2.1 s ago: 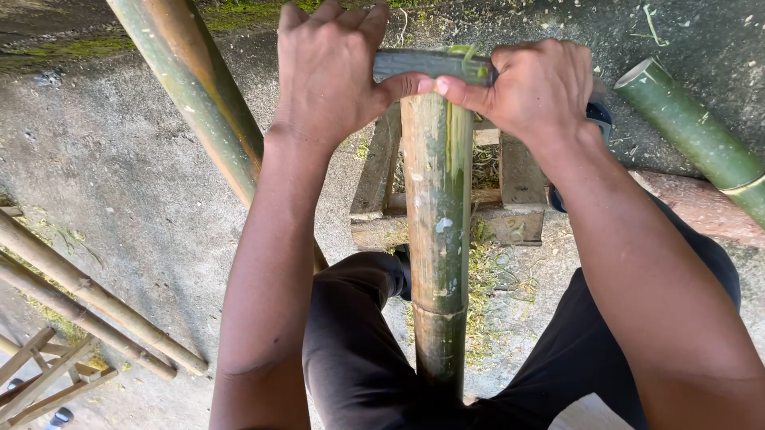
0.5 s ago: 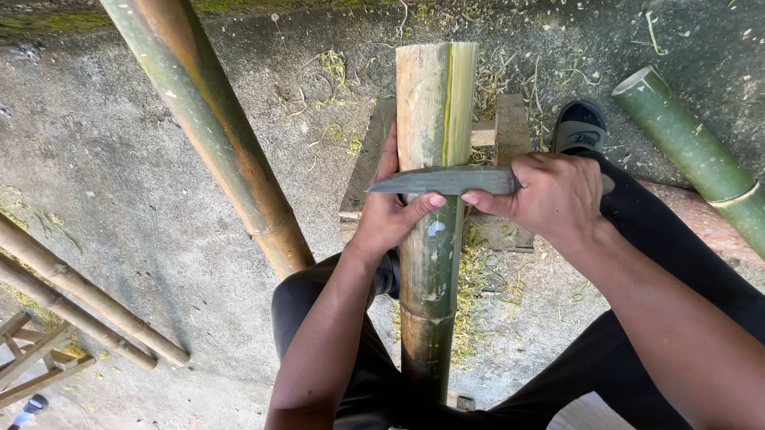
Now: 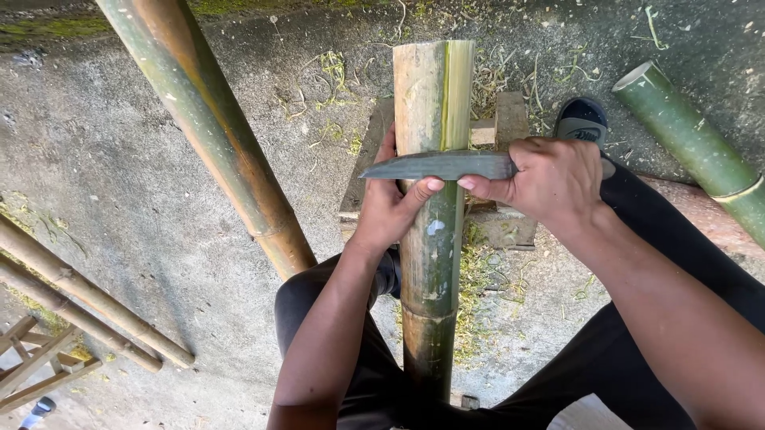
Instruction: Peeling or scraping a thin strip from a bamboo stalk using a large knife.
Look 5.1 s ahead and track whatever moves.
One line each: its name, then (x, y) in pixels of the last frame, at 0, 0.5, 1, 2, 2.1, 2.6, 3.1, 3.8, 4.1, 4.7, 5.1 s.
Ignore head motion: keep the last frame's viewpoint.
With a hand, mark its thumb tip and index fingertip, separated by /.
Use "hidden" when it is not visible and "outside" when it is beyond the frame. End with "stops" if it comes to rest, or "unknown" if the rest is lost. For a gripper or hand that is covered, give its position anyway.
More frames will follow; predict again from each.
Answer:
large knife: (469, 165) (468, 125) (467, 134) (459, 149) (460, 148) (454, 128) (442, 70) (453, 117) (457, 81) (472, 44) (470, 118)
partly peeled bamboo stalk: (432, 222) (435, 222) (434, 218) (432, 222) (432, 222) (437, 217) (436, 216) (432, 225) (438, 216) (441, 201) (432, 221)
left hand: (444, 184)/(396, 121) (436, 136)/(421, 123) (439, 145)/(391, 90) (447, 173)/(396, 98) (447, 170)/(397, 98) (442, 148)/(405, 96) (422, 75)/(416, 95) (440, 137)/(411, 95) (442, 98)/(428, 97) (424, 53)/(422, 73) (444, 151)/(405, 76)
right hand: (463, 193)/(526, 184) (464, 150)/(529, 152) (467, 157)/(526, 156) (451, 176)/(517, 166) (451, 176)/(514, 162) (448, 159)/(521, 153) (445, 101)/(510, 113) (449, 144)/(520, 149) (460, 113)/(528, 123) (445, 59)/(503, 48) (463, 154)/(536, 149)

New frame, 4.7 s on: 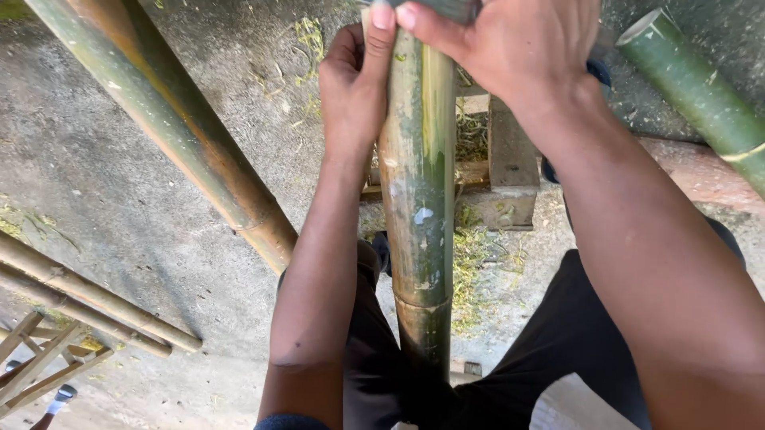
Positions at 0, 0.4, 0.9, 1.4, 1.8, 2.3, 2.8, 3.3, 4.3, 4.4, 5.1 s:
large knife: (440, 7) (445, 98) (448, 122) (450, 142) (448, 135) (449, 132) (449, 131) (450, 123) (446, 88) (445, 83) (436, 30)
left hand: (384, 24)/(388, 47) (418, 142)/(368, 52) (415, 157)/(371, 57) (428, 174)/(365, 57) (426, 171)/(377, 56) (427, 167)/(372, 53) (427, 166)/(369, 58) (432, 155)/(402, 84) (418, 124)/(377, 54) (417, 119)/(390, 61) (402, 66)/(402, 77)
right hand: (410, 29)/(477, 10) (440, 141)/(524, 128) (441, 159)/(516, 151) (436, 170)/(515, 151) (442, 167)/(520, 151) (441, 165)/(521, 144) (439, 161)/(521, 139) (438, 152)/(522, 135) (443, 122)/(524, 110) (443, 119)/(526, 109) (435, 72)/(523, 57)

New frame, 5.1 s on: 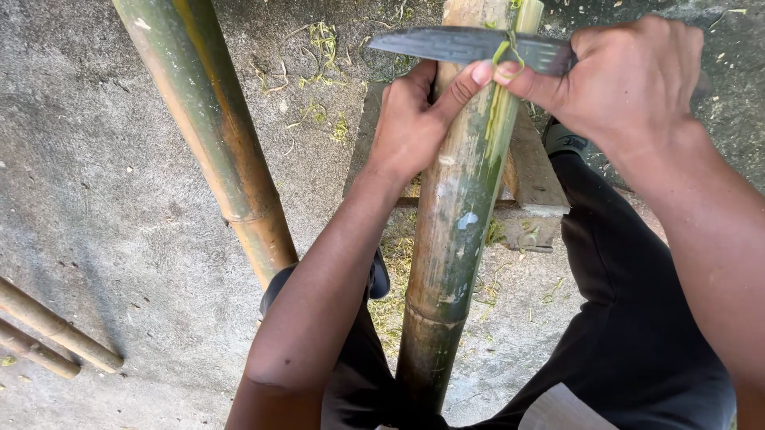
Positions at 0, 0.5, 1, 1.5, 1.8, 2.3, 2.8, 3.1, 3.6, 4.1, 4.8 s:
large knife: (512, 49) (516, 21) (512, 88) (507, 152) (509, 146) (511, 126) (514, 95) (521, 39) (527, 50) (508, 140) (513, 98)
left hand: (482, 75)/(460, 91) (496, 40)/(468, 61) (479, 37)/(448, 61) (486, 185)/(425, 70) (492, 176)/(431, 65) (495, 154)/(440, 61) (493, 119)/(464, 84) (493, 62)/(472, 74) (479, 114)/(436, 43) (493, 170)/(429, 61) (495, 124)/(464, 91)
right hand: (504, 90)/(592, 91) (528, 69)/(590, 47) unknown

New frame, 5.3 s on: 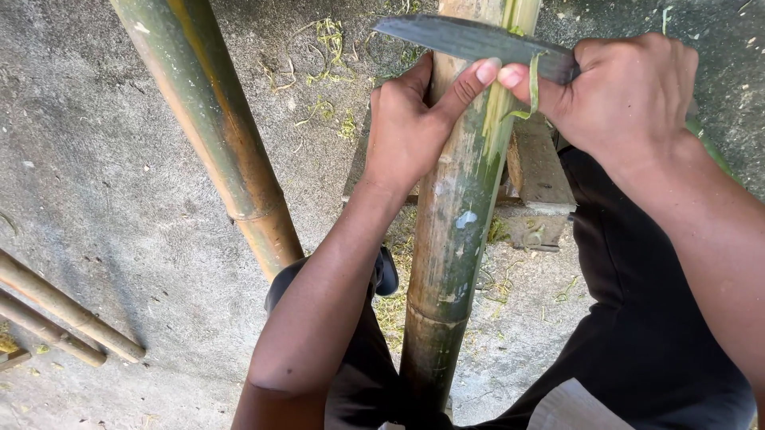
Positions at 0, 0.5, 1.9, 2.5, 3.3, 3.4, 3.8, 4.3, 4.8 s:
large knife: (508, 48) hidden (540, 67) outside (522, 136) (522, 134) (528, 130) (526, 105) (507, 127)
partly peeled bamboo stalk: (455, 203) (457, 200) (472, 199) (467, 194) (469, 212) stops
left hand: (490, 73)/(465, 82) (471, 25)/(442, 93) (524, 90)/(456, 75) (522, 21)/(456, 84) (494, 167)/(442, 58) (498, 166)/(445, 60) (503, 160)/(444, 60) (499, 137)/(453, 66) (487, 167)/(455, 68)

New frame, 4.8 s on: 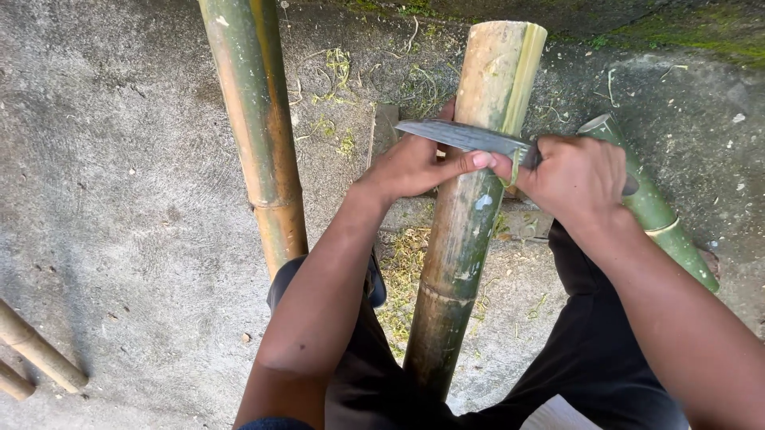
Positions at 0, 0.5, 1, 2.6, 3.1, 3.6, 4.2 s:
large knife: (496, 145) (498, 138) (501, 124) (508, 41) (516, 43) (505, 96) (492, 159)
partly peeled bamboo stalk: (467, 208) (466, 208) (466, 205) (458, 198) (459, 202) (454, 209) (463, 232)
left hand: (486, 167)/(455, 99) (489, 158)/(462, 101) (489, 144)/(474, 116) (489, 57)/(464, 108) (492, 57)/(464, 106) (490, 72)/(457, 104) (483, 182)/(439, 109)
right hand: (487, 164)/(550, 175) (486, 161)/(552, 169) (491, 148)/(554, 159) (509, 81)/(568, 83) (511, 76)/(563, 64) unknown

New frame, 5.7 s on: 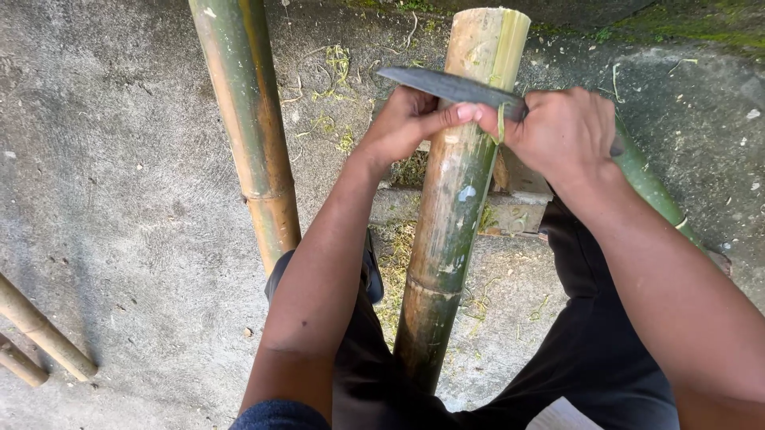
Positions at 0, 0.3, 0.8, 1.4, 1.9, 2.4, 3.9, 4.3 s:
large knife: (482, 97) (489, 60) (492, 91) (495, 127) (496, 127) (497, 123) (502, 78) (505, 54)
left hand: (473, 114)/(457, 95) (478, 77)/(459, 99) (473, 23)/(464, 78) (475, 143)/(456, 78) (482, 142)/(453, 80) (479, 137)/(447, 85) (475, 87)/(449, 69) (480, 69)/(462, 61)
right hand: (477, 122)/(537, 143) (487, 88)/(543, 104) (510, 27)/(546, 28) (484, 148)/(544, 162) (486, 151)/(547, 161) (486, 149)/(551, 155) (489, 107)/(561, 115) (509, 91)/(568, 96)

